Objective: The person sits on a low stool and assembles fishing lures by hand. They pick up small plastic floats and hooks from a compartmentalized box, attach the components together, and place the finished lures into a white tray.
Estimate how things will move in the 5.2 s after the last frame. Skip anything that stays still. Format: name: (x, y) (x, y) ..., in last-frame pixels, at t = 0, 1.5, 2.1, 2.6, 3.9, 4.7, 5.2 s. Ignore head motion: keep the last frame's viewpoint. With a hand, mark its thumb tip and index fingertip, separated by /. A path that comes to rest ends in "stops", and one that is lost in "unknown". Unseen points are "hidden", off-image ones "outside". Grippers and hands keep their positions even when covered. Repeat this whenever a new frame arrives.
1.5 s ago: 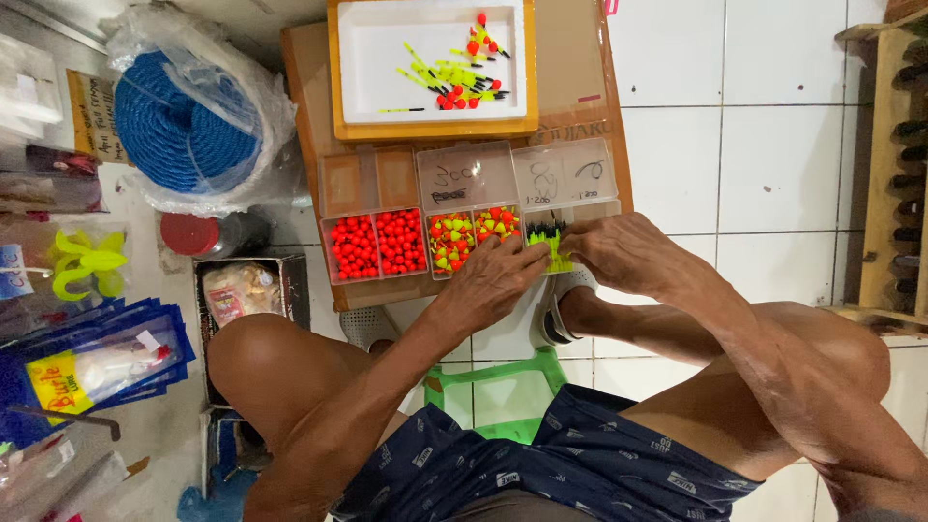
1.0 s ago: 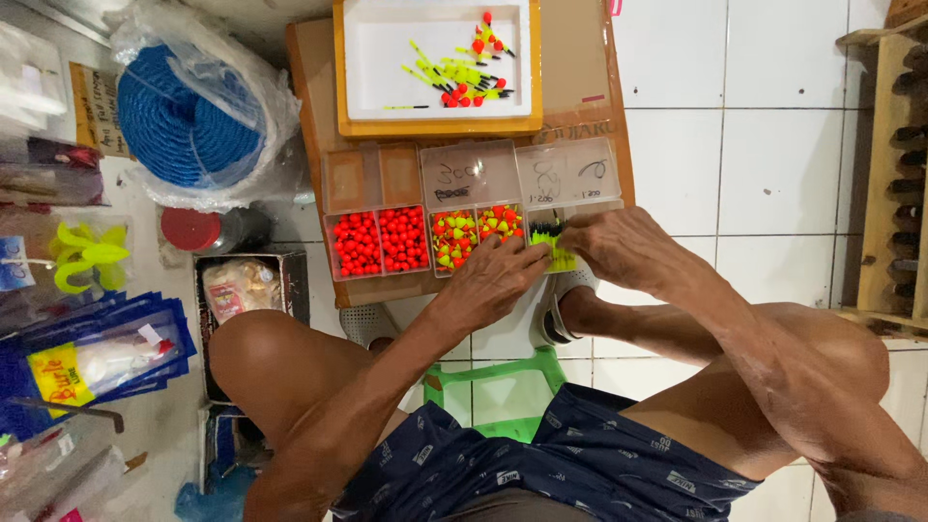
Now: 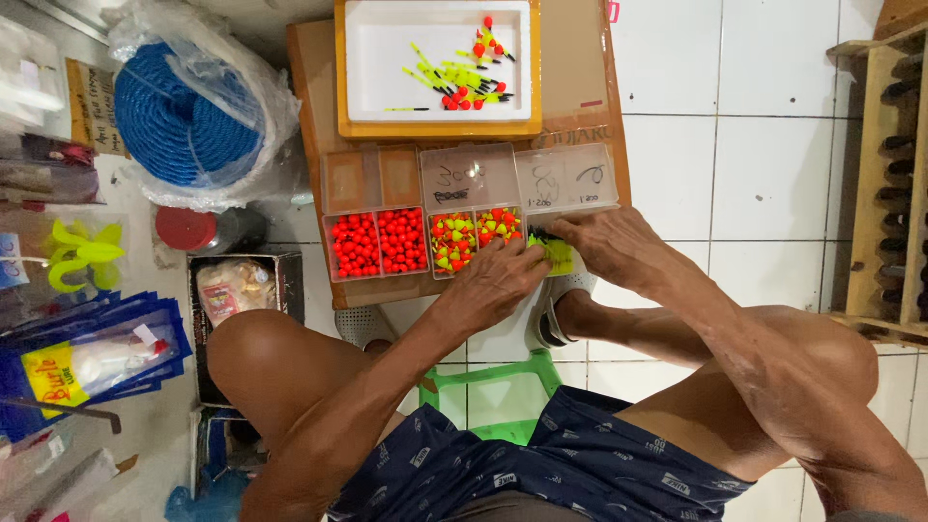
right hand: (578, 238)/(562, 237) (568, 240)/(573, 231) (575, 234)/(572, 232) (575, 262)/(582, 263) (564, 243)/(563, 242) (562, 224)/(558, 225) (559, 239)/(552, 230)

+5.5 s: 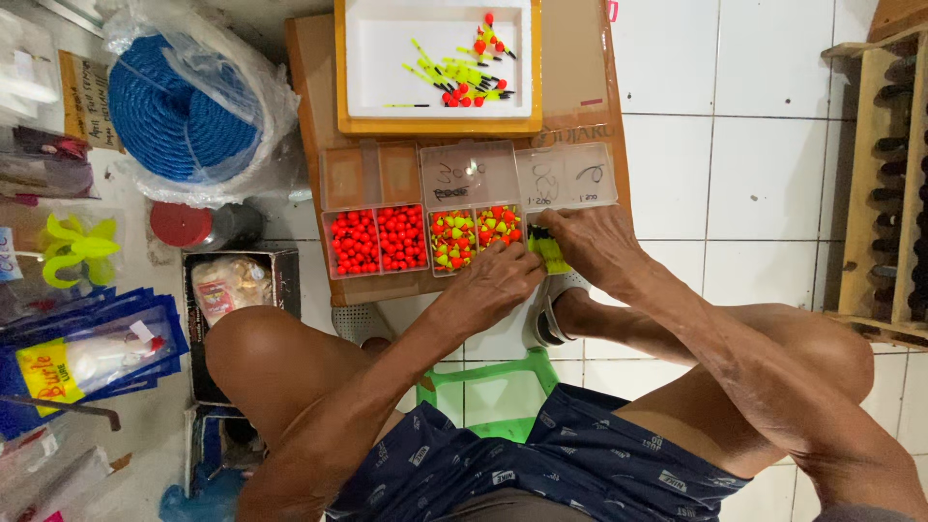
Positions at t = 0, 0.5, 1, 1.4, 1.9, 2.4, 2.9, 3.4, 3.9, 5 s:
yellow stick float with black tip: hidden (545, 218) (537, 225) (518, 213) (522, 207) (525, 201) (513, 196) (527, 202) (535, 203) hidden
yellow stick float with black tip: hidden hidden hidden (554, 204) (543, 197) (533, 201) (523, 203) (530, 204) (538, 203) hidden
left hand: (530, 282)/(534, 282) (526, 280)/(544, 274) (534, 227)/(541, 219) (505, 191)/(524, 190) (538, 219)/(549, 211) (533, 212)/(538, 214) (515, 202)/(519, 203) (529, 212)/(539, 199) (536, 209)/(547, 211) (500, 201)/(522, 191)
right hand: (562, 230)/(552, 229) (565, 222)/(555, 215) (544, 232)/(540, 222) (553, 217)/(551, 206) (540, 206)/(541, 195) (538, 208)/(533, 196) (532, 221)/(533, 212) (537, 214)/(543, 209) (540, 213)/(530, 190) (555, 238)/(544, 237)

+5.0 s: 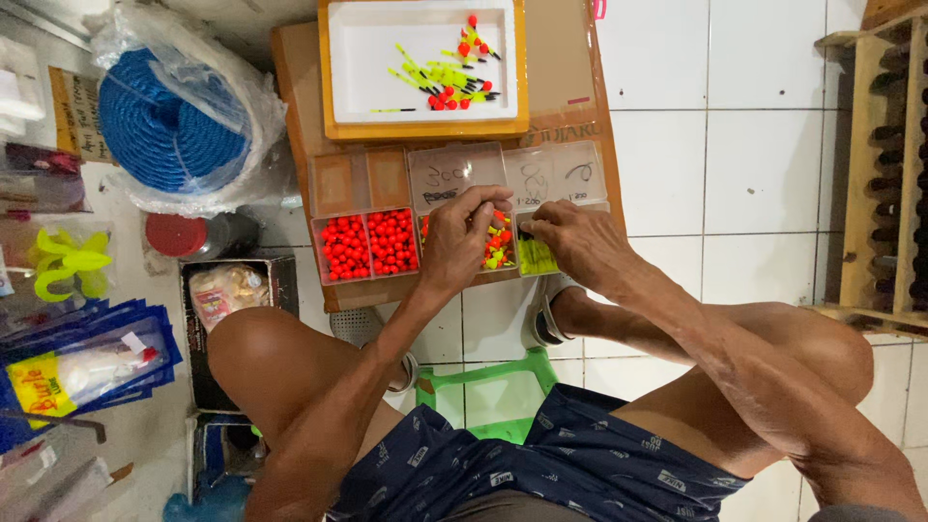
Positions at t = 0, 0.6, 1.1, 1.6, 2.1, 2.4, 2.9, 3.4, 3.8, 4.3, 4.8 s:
yellow stick float with black tip: hidden hidden hidden hidden hidden hidden hidden (424, 44) (427, 37) (419, 185) (433, 172)
left hand: (487, 203)/(509, 193) (489, 203)/(508, 191) (480, 195)/(499, 184) (471, 210)/(491, 202) (470, 211)/(489, 203) (472, 215)/(494, 210) (469, 214)/(491, 209) (473, 210)/(492, 201) (440, 171)/(461, 162) (413, 144)/(444, 160) (409, 148)/(468, 150)
right hand: (544, 238)/(534, 237) (537, 234)/(522, 227) (521, 183)/(524, 186) (451, 89)/(439, 86) (435, 78)/(434, 63) (429, 83)/(423, 65) (428, 87)/(426, 80) (445, 59)/(442, 65) (428, 44)/(434, 57) (432, 185)/(430, 185) (442, 181)/(434, 181)

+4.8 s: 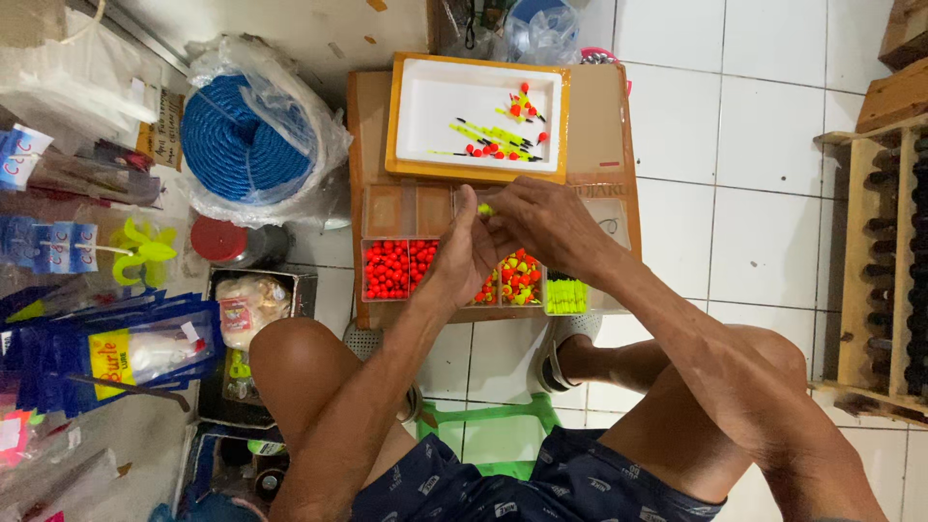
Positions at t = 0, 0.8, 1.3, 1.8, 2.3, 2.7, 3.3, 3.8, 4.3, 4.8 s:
yellow stick float with black tip: (486, 209) (509, 201) (524, 203) (557, 211) (572, 252) hidden hidden hidden hidden hidden
yellow stick float with black tip: hidden (486, 215) (485, 217) (494, 220) (503, 222) (521, 231) (549, 250) (572, 244) hidden hidden
yellow stick float with black tip: hidden hidden hidden hidden (495, 259) (503, 274) (516, 273) (526, 272) (534, 251) (546, 254)
left hand: (465, 186)/(516, 194) (491, 217)/(506, 202) (488, 213)/(503, 200) (499, 216)/(514, 206) (506, 223)/(522, 210) (523, 236)/(537, 232) (542, 259)/(553, 257) (528, 237)/(549, 234) (538, 255)/(552, 236) (545, 257)/(554, 228)
right hand: (498, 217)/(490, 216) (510, 223)/(504, 192) (525, 224)/(518, 182) (557, 207)/(561, 199) (590, 245)/(577, 248) (584, 274)/(568, 282) (561, 249)/(555, 240) (590, 232)/(585, 230) (598, 277)/(595, 276) (603, 253)/(597, 246)

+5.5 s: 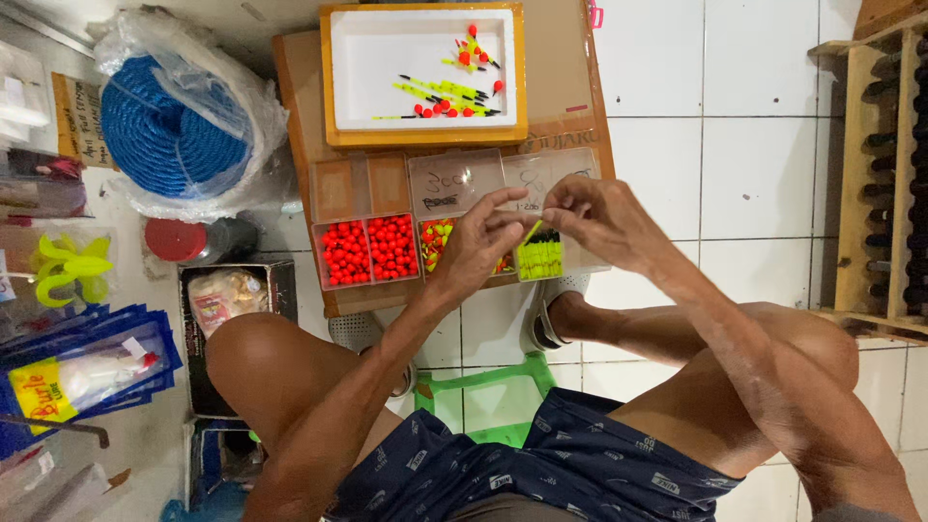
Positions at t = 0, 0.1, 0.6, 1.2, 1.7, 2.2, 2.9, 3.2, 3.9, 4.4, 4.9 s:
small red and yellow float: hidden hidden hidden hidden hidden hidden (423, 173) (424, 169) (465, 205) hidden hidden
small yellow and red float: hidden hidden hidden hidden hidden hidden (427, 178) (449, 169) (491, 137) (493, 143) (471, 187)
left hand: (523, 229)/(525, 190) (505, 215)/(507, 180) (490, 204)/(497, 179) (482, 204)/(496, 188) (471, 205)/(489, 191) (469, 202)/(485, 186) (410, 166)/(422, 151) (405, 166)/(418, 158) (460, 196)/(471, 188) (473, 232)/(504, 221) (464, 197)/(466, 181)
right hand: (549, 214)/(547, 213) (560, 218)/(558, 216) (562, 224)/(562, 224) (482, 90)/(463, 90) (465, 69)/(463, 40) (460, 55)/(462, 56) (409, 161)/(411, 184) (449, 160)/(435, 161) (494, 134)/(481, 125) (496, 135)/(483, 129) (471, 182)/(466, 171)

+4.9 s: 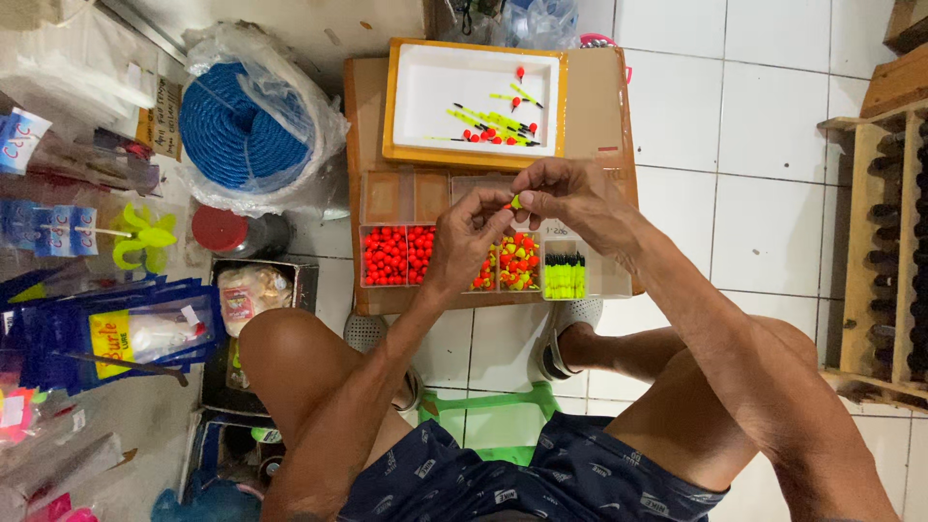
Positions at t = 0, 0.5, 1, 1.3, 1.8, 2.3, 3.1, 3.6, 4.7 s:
small red float: (532, 128) (532, 128) (532, 128) (532, 128) (532, 128) (499, 148) (431, 189) (403, 236) hidden
left hand: (508, 212)/(511, 199) (499, 206)/(503, 202) (519, 235)/(524, 231) (508, 253)/(520, 244) (482, 247)/(504, 237) (505, 280)/(511, 249) (548, 333)/(566, 331) (560, 331)/(570, 331) (540, 321)/(549, 315)
right hand: (519, 198)/(514, 189) (509, 211)/(506, 201) (538, 186)/(536, 178) (565, 147)/(563, 142) (543, 124)/(527, 115) (533, 133)/(530, 126) (441, 202)/(427, 191) (415, 233)/(403, 233) (426, 179)/(414, 181)

